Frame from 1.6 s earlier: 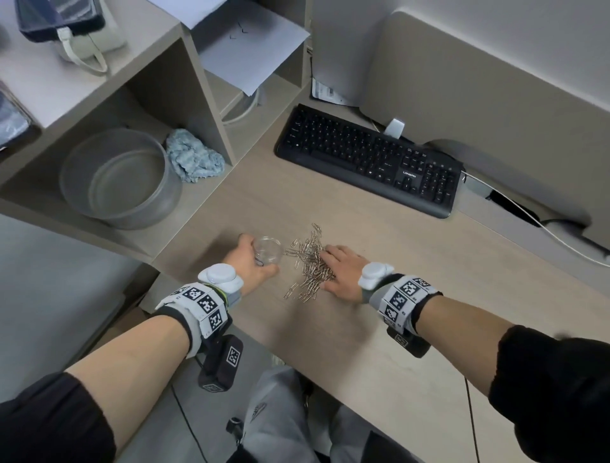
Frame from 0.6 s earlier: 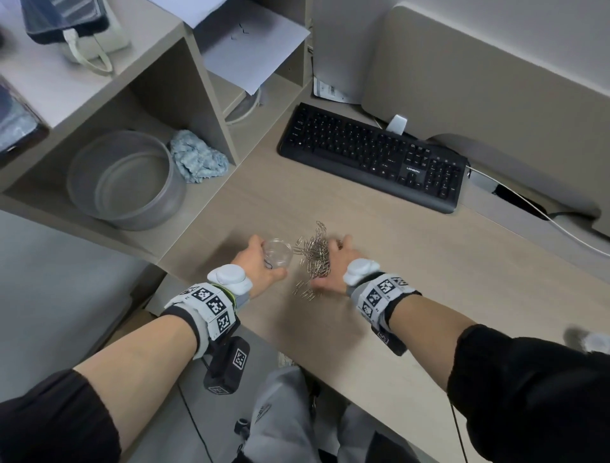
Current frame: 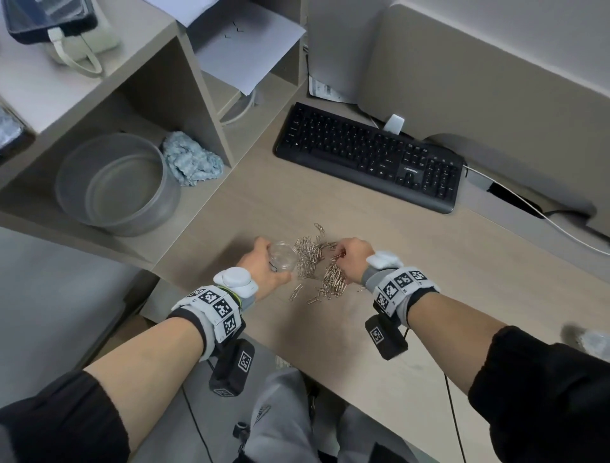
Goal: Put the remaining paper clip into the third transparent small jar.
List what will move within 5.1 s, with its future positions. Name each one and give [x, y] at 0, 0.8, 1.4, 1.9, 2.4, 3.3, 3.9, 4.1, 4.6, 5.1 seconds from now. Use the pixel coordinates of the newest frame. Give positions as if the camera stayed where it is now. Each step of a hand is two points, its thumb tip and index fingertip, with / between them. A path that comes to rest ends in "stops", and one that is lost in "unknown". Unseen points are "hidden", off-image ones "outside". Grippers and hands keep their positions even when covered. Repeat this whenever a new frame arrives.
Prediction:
small transparent round jar: [282, 257] [337, 264] [293, 260] [270, 255] [267, 258] [321, 266] [359, 263] [357, 263] [288, 258] [278, 260]
bunch of silver paper clips: [319, 265] [329, 265] [321, 266] [321, 266] [309, 271] [347, 258] [358, 260] [357, 261] [320, 274] [314, 270]
left hand: [291, 274]/[272, 249] [346, 286]/[334, 249] [304, 278]/[287, 252] [278, 274]/[265, 247] [278, 276]/[261, 250] [332, 287]/[313, 253] [372, 286]/[354, 248] [367, 284]/[349, 247] [301, 278]/[283, 246] [289, 280]/[273, 251]
right hand: [345, 260]/[333, 255] [350, 252]/[341, 252] [370, 275]/[364, 276] [350, 272]/[343, 253] [327, 276]/[294, 240] [355, 250]/[356, 248] [372, 256]/[362, 250] [370, 251]/[360, 249] [354, 280]/[360, 264] [347, 276]/[340, 265]

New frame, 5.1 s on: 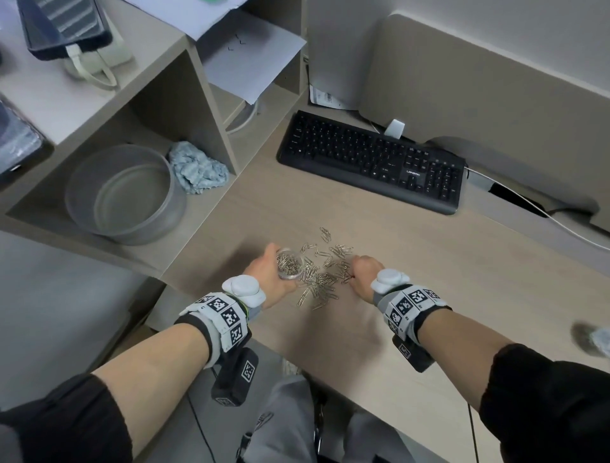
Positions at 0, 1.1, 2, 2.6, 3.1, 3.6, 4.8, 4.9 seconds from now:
small transparent round jar: [289, 263] [329, 268] [288, 267] [293, 268] [325, 272] [318, 269] [268, 274] [270, 278]
bunch of silver paper clips: [324, 273] [351, 270] [324, 270] [323, 274] [344, 265] [342, 279] [304, 282] [306, 282]
left hand: [300, 283]/[283, 255] [337, 286]/[320, 253] [301, 286]/[280, 259] [303, 286]/[285, 259] [335, 292]/[315, 259] [327, 287]/[306, 258] [281, 292]/[257, 262] [284, 295]/[260, 266]
right hand: [357, 278]/[349, 268] [344, 255]/[342, 257] [342, 278]/[346, 241] [352, 267]/[346, 259] [349, 258]/[342, 256] [338, 248]/[329, 250] [322, 307]/[314, 273] [322, 299]/[313, 272]

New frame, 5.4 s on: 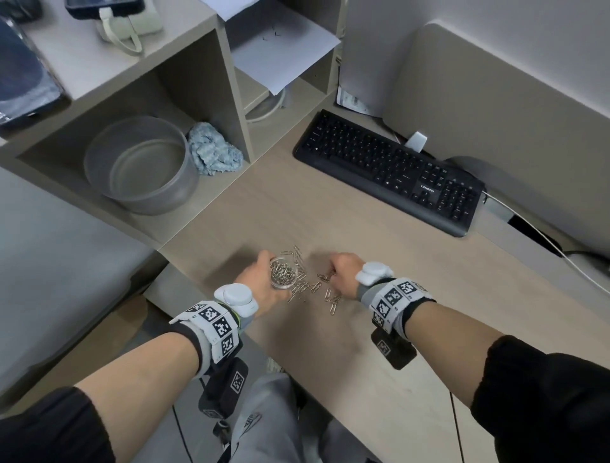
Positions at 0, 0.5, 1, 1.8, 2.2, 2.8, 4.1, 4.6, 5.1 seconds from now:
small transparent round jar: [282, 272] [329, 272] [332, 277] [283, 276] [275, 279] [280, 278] [296, 277] [293, 275] [305, 282]
bunch of silver paper clips: [316, 283] [340, 275] [342, 282] [321, 281] [314, 279] [316, 281] [325, 285] [320, 284] [326, 281]
left hand: [292, 293]/[276, 260] [344, 296]/[322, 263] [351, 298]/[330, 262] [295, 297]/[280, 270] [287, 298]/[271, 272] [289, 298]/[273, 271] [304, 298]/[291, 262] [300, 296]/[289, 261] [312, 303]/[298, 269]
right hand: [337, 276]/[331, 273] [342, 261]/[339, 259] [353, 263]/[338, 260] [333, 314]/[351, 279] [333, 293]/[341, 277] [331, 293]/[317, 276] [344, 305]/[352, 296] [344, 301]/[353, 304] [337, 275]/[340, 275]

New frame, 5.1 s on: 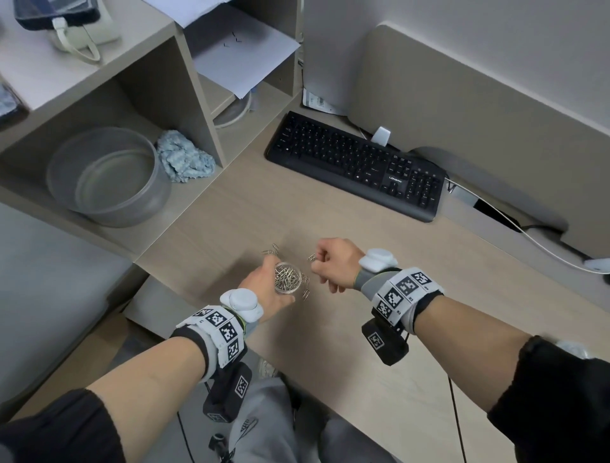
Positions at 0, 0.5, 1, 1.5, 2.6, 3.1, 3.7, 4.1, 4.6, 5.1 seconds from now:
small transparent round jar: [287, 278] [289, 275] [258, 268] [255, 270] [246, 265] [245, 253] stops
bunch of silver paper clips: [307, 275] [290, 279] [290, 279] [290, 279] [290, 279] [286, 273] [291, 278] [295, 278] [291, 278] [289, 281]
left hand: [295, 298]/[279, 266] [300, 291]/[283, 262] [267, 285]/[250, 262] [264, 286]/[248, 261] [246, 285]/[246, 253] [248, 273]/[237, 238] [288, 298]/[279, 256] [283, 290]/[284, 265] [285, 295]/[272, 268] [269, 295]/[272, 264]
right hand: [317, 267]/[319, 267] [316, 257]/[314, 261] [315, 261]/[330, 264] [321, 266]/[325, 269] [323, 272]/[324, 254] [312, 263]/[314, 260] [302, 296]/[313, 274] [311, 283]/[308, 273] [301, 259]/[294, 247] [292, 263]/[283, 260]

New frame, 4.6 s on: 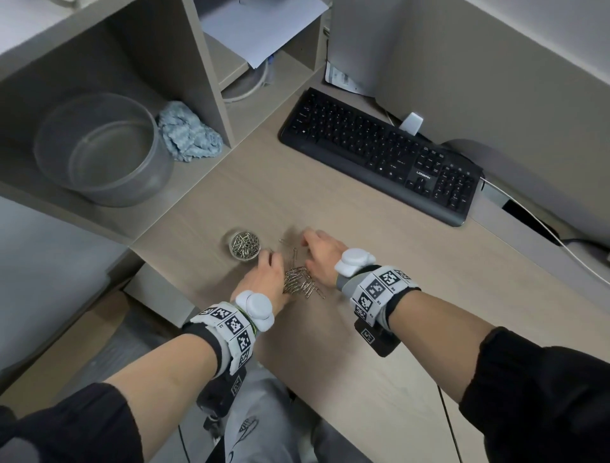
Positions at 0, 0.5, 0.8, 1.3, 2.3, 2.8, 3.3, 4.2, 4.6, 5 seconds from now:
left hand: [291, 296]/[278, 266] [272, 294]/[278, 261] [272, 292]/[286, 268] [285, 290]/[285, 268] [293, 287]/[295, 279] [286, 269]/[286, 266] [239, 249]/[241, 247] [201, 256]/[211, 243] [227, 264]/[227, 249] [231, 267]/[225, 253]
right hand: [310, 258]/[304, 244] [301, 262]/[290, 257] [317, 280]/[311, 274] [316, 290]/[315, 267] [315, 288]/[312, 281] [322, 279]/[324, 278] [260, 242]/[256, 238] [263, 235]/[251, 235] [272, 263]/[284, 257] [285, 267]/[293, 269]

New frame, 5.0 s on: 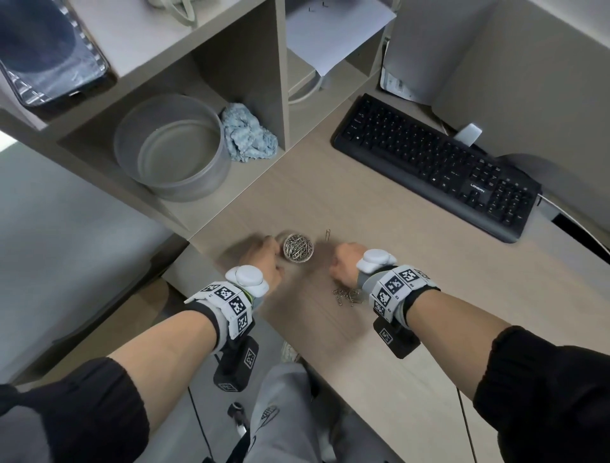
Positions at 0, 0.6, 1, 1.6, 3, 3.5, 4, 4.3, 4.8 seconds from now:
bunch of silver paper clips: [347, 295] [347, 295] [347, 295] [345, 281] [300, 244] [366, 296] [361, 293] [364, 299] [367, 299]
left hand: [281, 266]/[276, 252] [322, 247]/[328, 235] [335, 274]/[338, 269] [340, 291]/[337, 272] [291, 251]/[290, 247] [314, 260]/[320, 253] [328, 287]/[334, 260] [344, 292]/[355, 282] [353, 305]/[352, 283]
right hand: [333, 270]/[339, 272] [380, 273]/[366, 271] [370, 277]/[361, 273] [363, 289]/[349, 273] [314, 246]/[308, 247] [369, 264]/[357, 261] [367, 290]/[360, 284] [398, 296]/[388, 288] [378, 305]/[377, 289]

